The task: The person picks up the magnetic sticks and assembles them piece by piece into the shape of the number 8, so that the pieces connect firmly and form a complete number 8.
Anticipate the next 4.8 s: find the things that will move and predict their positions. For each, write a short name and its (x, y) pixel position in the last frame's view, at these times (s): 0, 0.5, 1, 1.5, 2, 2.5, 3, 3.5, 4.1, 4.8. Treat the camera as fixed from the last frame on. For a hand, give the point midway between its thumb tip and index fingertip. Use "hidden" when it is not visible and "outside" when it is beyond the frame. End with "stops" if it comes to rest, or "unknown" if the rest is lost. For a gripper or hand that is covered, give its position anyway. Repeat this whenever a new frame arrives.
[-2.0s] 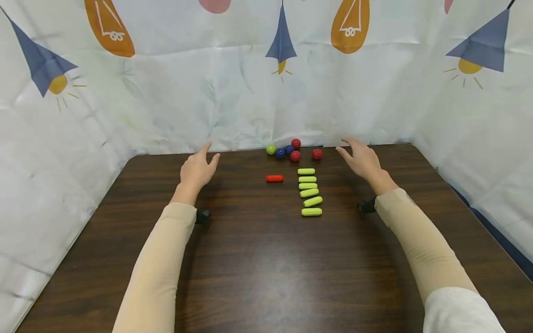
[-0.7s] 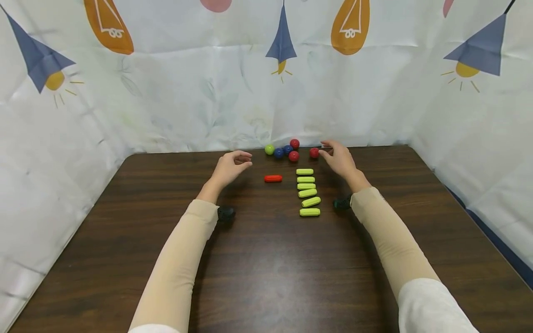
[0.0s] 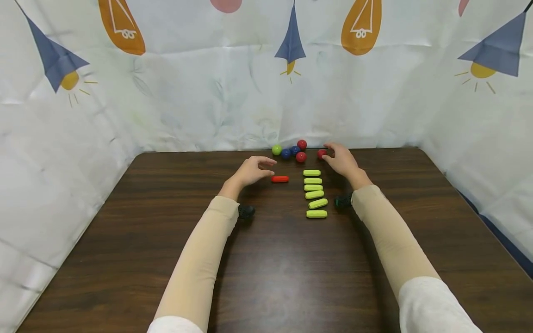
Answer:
red magnetic stick: (281, 179) (281, 179) (281, 179) (281, 179) (275, 175) (267, 174) (262, 174) stops
red magnetic ball: (322, 154) (322, 154) (322, 153) (323, 154) (325, 152) (324, 153) (323, 153) (319, 153) (306, 157) (288, 166)
left hand: (266, 168) (271, 176) (272, 178) (272, 179) (265, 176) (256, 175) (251, 175) stops
right hand: (317, 150) (316, 150) (313, 151) (313, 153) (316, 152) (315, 152) (314, 153) (309, 153) (295, 158) (277, 167)

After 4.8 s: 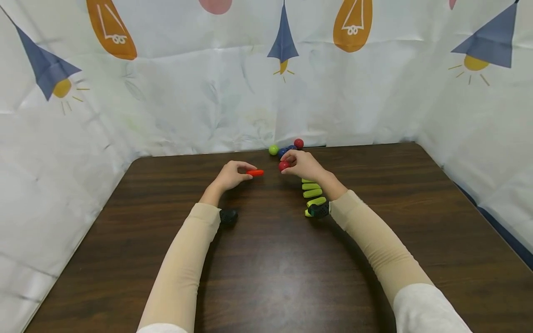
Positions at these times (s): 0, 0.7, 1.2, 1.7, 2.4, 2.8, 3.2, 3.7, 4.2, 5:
red magnetic stick: (256, 173) (252, 172) (254, 172) (257, 173) (260, 174) (262, 174) (264, 175) stops
red magnetic ball: (284, 166) (271, 170) (271, 171) (269, 172) (272, 173) (274, 173) (277, 174) (279, 174) stops
left hand: (245, 173) (242, 172) (244, 172) (246, 173) (248, 173) (248, 174) (247, 170) (248, 156) (257, 149) (266, 148)
right hand: (274, 167) (261, 171) stops

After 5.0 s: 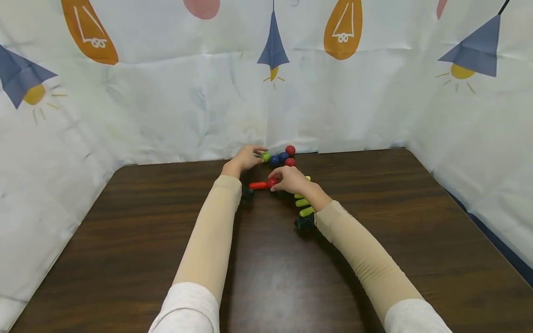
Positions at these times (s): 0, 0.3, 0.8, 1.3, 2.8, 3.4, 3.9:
lime green magnetic ball: (266, 157) (265, 157) (258, 161) (252, 160) (230, 177) (232, 181) (235, 181)
left hand: (257, 155) (259, 157) (253, 160) (245, 159) (221, 175) (223, 178) (226, 179)

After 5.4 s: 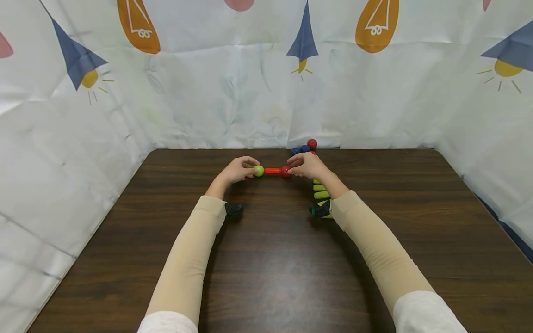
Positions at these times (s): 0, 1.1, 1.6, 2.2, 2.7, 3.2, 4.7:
lime green magnetic stick: hidden (321, 173) (322, 172) (321, 168) (309, 168) (290, 170) (264, 180)
right hand: (281, 167) (317, 170) (317, 172) (317, 169) (304, 170) (283, 172) (255, 182)

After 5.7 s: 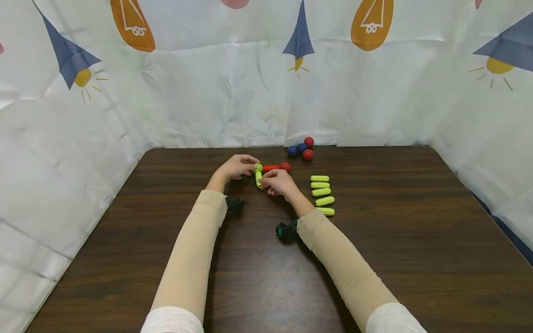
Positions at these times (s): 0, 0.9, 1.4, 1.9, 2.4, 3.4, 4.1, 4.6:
left hand: (249, 164) (249, 166) (248, 166) (246, 167) (243, 168) (247, 178) (251, 179) (251, 181)
right hand: (251, 180) (249, 180) (250, 180) (260, 170) (286, 157) (300, 154) stops

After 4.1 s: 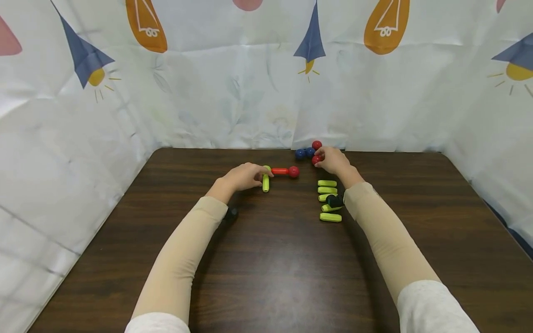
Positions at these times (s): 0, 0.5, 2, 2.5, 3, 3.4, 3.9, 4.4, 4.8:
red magnetic ball: (316, 160) (318, 160) (279, 191) (266, 196) stops
right hand: (309, 159) (309, 160) (269, 192) (255, 197) (254, 195) (256, 192) (255, 192) (258, 192) (264, 187)

